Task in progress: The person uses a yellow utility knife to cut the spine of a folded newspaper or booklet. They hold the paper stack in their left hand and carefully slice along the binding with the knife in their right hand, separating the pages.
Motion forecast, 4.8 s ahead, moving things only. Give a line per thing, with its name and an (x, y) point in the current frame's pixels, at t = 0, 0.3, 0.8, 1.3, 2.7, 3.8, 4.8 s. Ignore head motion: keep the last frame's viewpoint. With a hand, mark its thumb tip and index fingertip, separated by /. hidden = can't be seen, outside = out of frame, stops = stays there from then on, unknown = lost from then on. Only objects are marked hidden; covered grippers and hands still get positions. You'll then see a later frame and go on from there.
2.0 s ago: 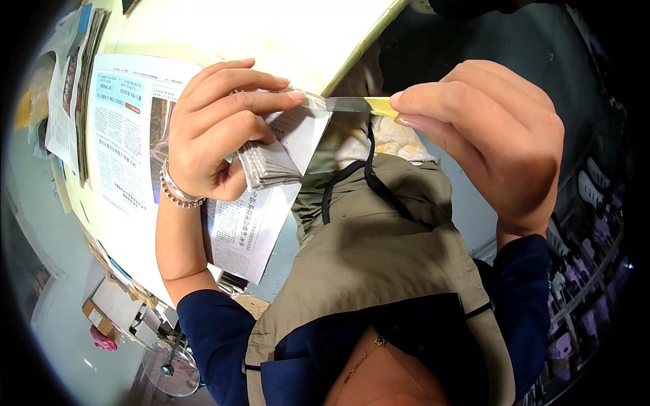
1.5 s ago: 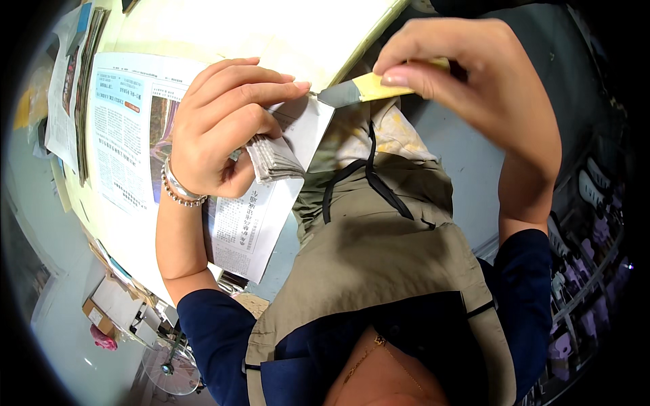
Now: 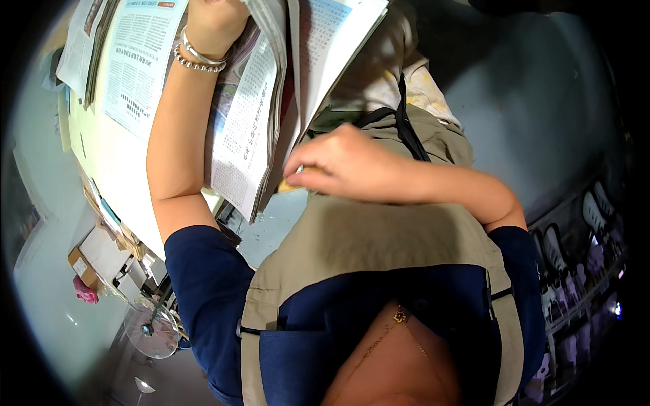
yellow utility knife: (287, 186) (288, 212) (440, 37) (438, 39) (437, 39) (417, 48) (414, 41)
folded newspaper stack: (256, 101) (254, 102) (291, 65) (296, 64) (300, 63) (291, 58) (290, 60)
left hand: outside outside (322, 34)/(300, 20) (292, 45)/(295, 29) (294, 37)/(294, 20) (324, 46)/(277, 32) (322, 47)/(282, 37)
right hand: (293, 181)/(289, 177) (291, 208)/(290, 204) (460, 44)/(457, 35) (457, 46)/(458, 36) (455, 50)/(457, 37) (434, 59)/(440, 47) (431, 52)/(434, 36)

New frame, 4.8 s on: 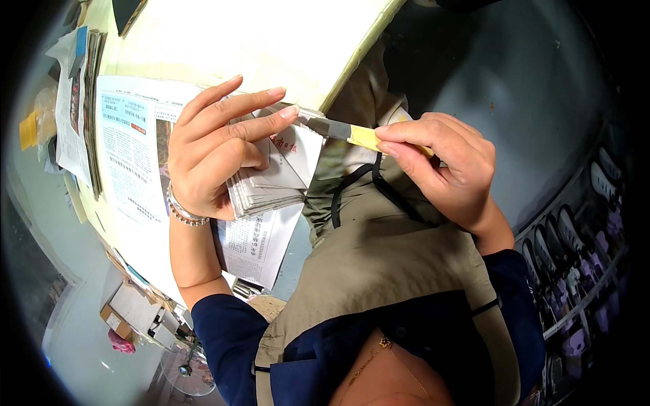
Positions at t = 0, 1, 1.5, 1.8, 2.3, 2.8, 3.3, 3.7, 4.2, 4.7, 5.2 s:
yellow utility knife: (365, 137) (359, 142) (355, 144) (364, 136) (379, 121) (366, 87) (353, 103) (316, 187) (293, 284) (389, 132) (387, 128)
folded newspaper stack: (256, 193) (256, 193) (256, 194) (256, 194) (256, 195) (261, 189) (263, 190) (250, 206) (239, 227) (246, 201) (253, 187)
left hand: (279, 173)/(245, 168) (279, 172)/(244, 170) (277, 169)/(245, 169) (276, 165)/(247, 169) (279, 167)/(247, 169) (284, 175)/(257, 150) (274, 177)/(260, 145) (257, 176)/(240, 140) (198, 135)/(204, 127) (242, 176)/(230, 145) (235, 165)/(242, 146)
right hand: (385, 141)/(383, 130) (378, 146)/(380, 137) (375, 149)/(376, 139) unknown

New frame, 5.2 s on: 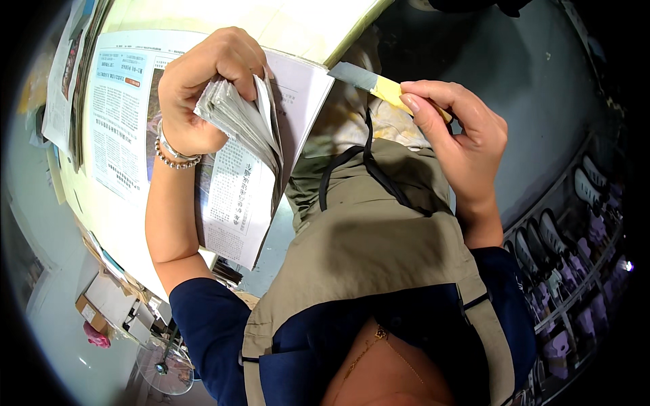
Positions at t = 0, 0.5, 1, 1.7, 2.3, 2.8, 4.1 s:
yellow utility knife: (388, 90) (384, 90) (382, 92) (386, 94) (386, 87) (386, 79) (380, 72)
left hand: (231, 116)/(242, 95) (238, 101)/(247, 79) (265, 156)/(243, 107) (273, 128)/(245, 111) (268, 142)/(252, 106) (275, 157)/(254, 102) (273, 146)/(252, 101)
right hand: (409, 96)/(409, 86) (406, 94)/(402, 82) (401, 96)/(400, 82) (405, 98)/(405, 84) (408, 90)/(405, 78) (409, 81)/(407, 70) (406, 72)/(400, 61)

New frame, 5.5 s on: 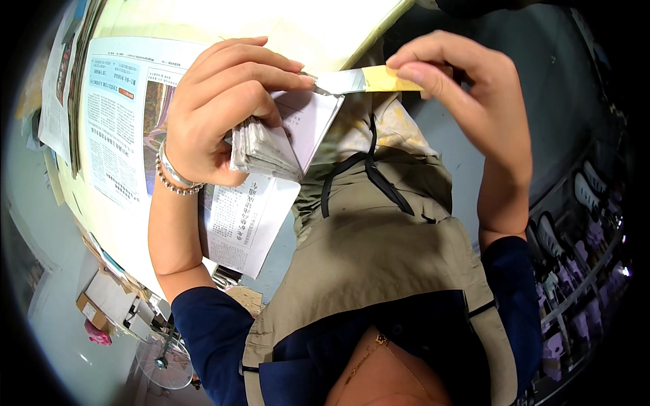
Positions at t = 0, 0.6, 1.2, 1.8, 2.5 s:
yellow utility knife: (382, 78) (359, 71) (292, 218) (359, 177) (409, 116)
folded newspaper stack: (257, 167) (264, 160) (244, 181) (255, 168) (262, 162)
left hand: (272, 162)/(253, 117) (285, 184)/(258, 111) (248, 124)/(226, 106) (254, 133)/(245, 101) (266, 153)/(247, 106)
right hand: (404, 69)/(399, 64) (355, 55)/(357, 54) (296, 217)/(292, 204) (377, 176)/(372, 166) (429, 115)/(431, 105)

